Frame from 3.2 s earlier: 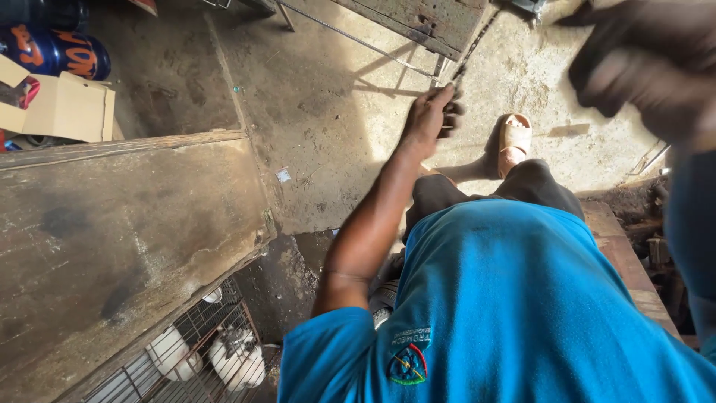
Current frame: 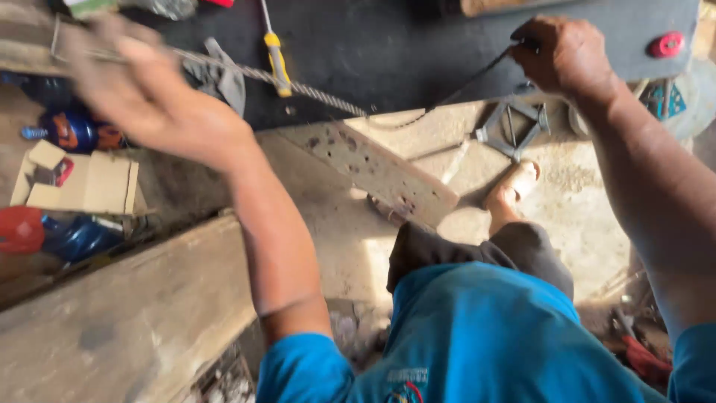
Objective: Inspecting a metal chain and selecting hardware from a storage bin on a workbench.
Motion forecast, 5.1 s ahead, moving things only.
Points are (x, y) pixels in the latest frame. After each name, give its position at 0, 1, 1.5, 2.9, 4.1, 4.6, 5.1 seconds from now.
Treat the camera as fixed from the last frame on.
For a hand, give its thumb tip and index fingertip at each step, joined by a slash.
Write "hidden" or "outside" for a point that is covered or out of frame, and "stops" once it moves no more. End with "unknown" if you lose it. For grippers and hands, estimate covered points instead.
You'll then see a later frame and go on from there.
metal roller chain: (364, 115) (440, 82) (440, 64) stops
brown leather work gloves: (515, 4) outside (257, 2) (257, 47) stops
left hand: (130, 53)/(72, 42) (397, 61)/(374, 49) (387, 74)/(367, 63) (390, 52)/(367, 39) (387, 52)/(366, 44) stops
right hand: (510, 48)/(517, 33) outside (348, 19)/outside outside outside unknown

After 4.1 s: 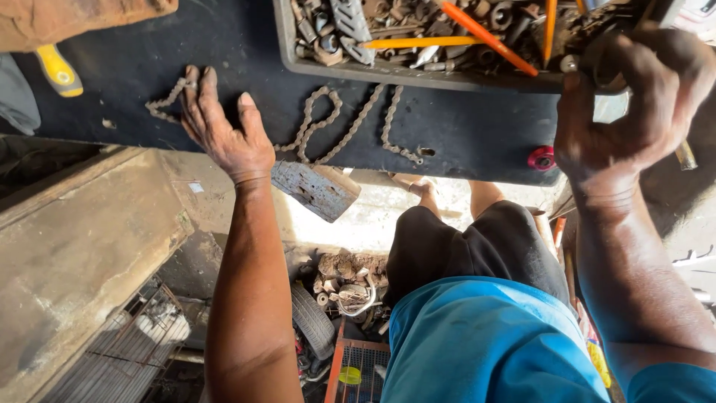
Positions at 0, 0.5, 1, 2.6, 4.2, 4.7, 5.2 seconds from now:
yellow cut-open jug with grinding disc: hidden hidden (309, 1) (191, 29) stops
wide metal ring: (613, 58) (596, 60) (579, 62) stops

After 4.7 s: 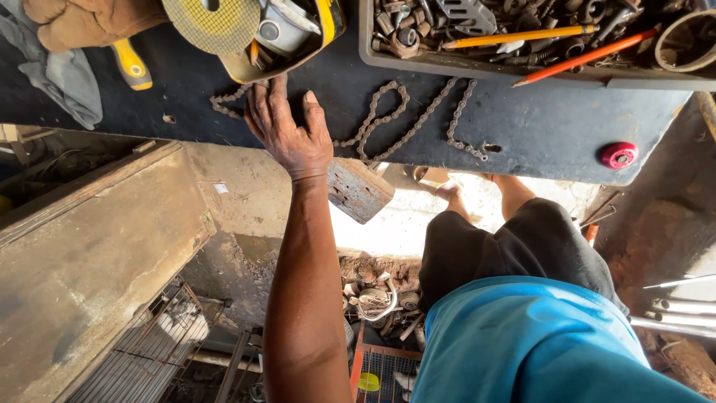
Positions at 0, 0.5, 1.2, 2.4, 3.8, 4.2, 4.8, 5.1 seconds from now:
metal roller chain: (369, 125) (369, 125) (369, 125) (369, 125) (369, 125) (365, 139) (370, 274) (383, 265)
thin metal pin: hidden hidden hidden hidden hidden (544, 119) (424, 251) (388, 274)
left hand: (306, 94)/(280, 73) (306, 94)/(282, 71) (306, 89)/(278, 68) (307, 87)/(280, 66) (307, 90)/(284, 66) (281, 113)/(273, 91) (332, 259)/(317, 236) (360, 264)/(355, 253)

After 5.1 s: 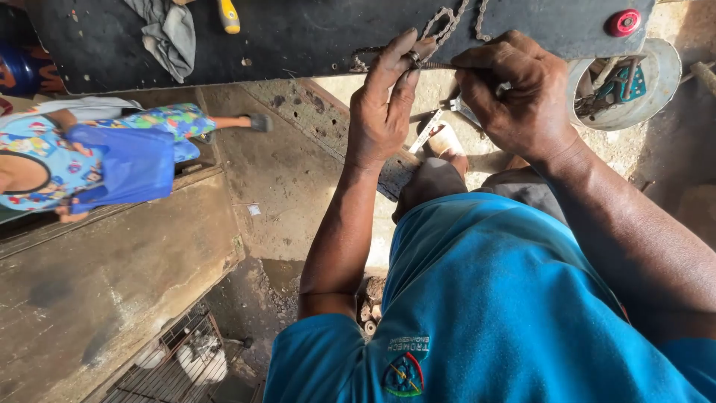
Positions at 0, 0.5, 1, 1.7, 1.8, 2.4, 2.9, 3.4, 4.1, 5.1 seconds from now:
metal roller chain: (436, 36) (419, 29) (435, 21) (434, 30) (425, 33) (407, 54) (398, 57) (415, 49) stops
thin metal pin: (439, 66) (445, 50) (448, 61) (444, 45) (447, 41) hidden hidden outside hidden hidden
left hand: (413, 77)/(412, 36) (441, 58)/(435, 17) (442, 65)/(453, 27) (401, 40)/(395, 7) (369, 25)/outside (308, 23)/(276, 5) (303, 18)/(277, 0) (287, 14)/(281, 6) (287, 27)/(269, 15) (283, 7)/(270, 6)
right hand: (464, 66)/(456, 64) (467, 62)/(455, 55) (460, 69)/(450, 68) (443, 52)/(442, 45) (452, 47)/(445, 40) (470, 16)/outside (427, 20)/outside (460, 12)/outside outside outside

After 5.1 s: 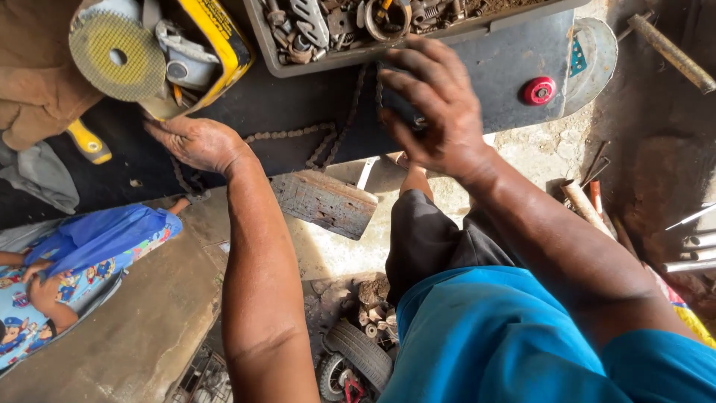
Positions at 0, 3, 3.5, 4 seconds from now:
left hand: (159, 124)/(145, 116) (215, 116)/(193, 111) stops

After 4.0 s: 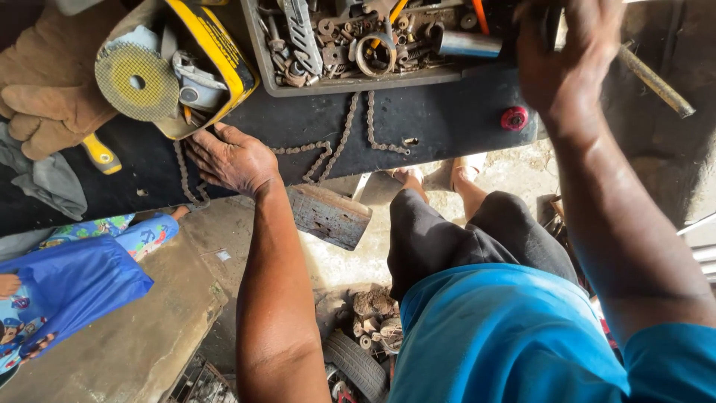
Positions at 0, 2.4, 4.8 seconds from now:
yellow pencil: (396, 12) (413, 9) hidden

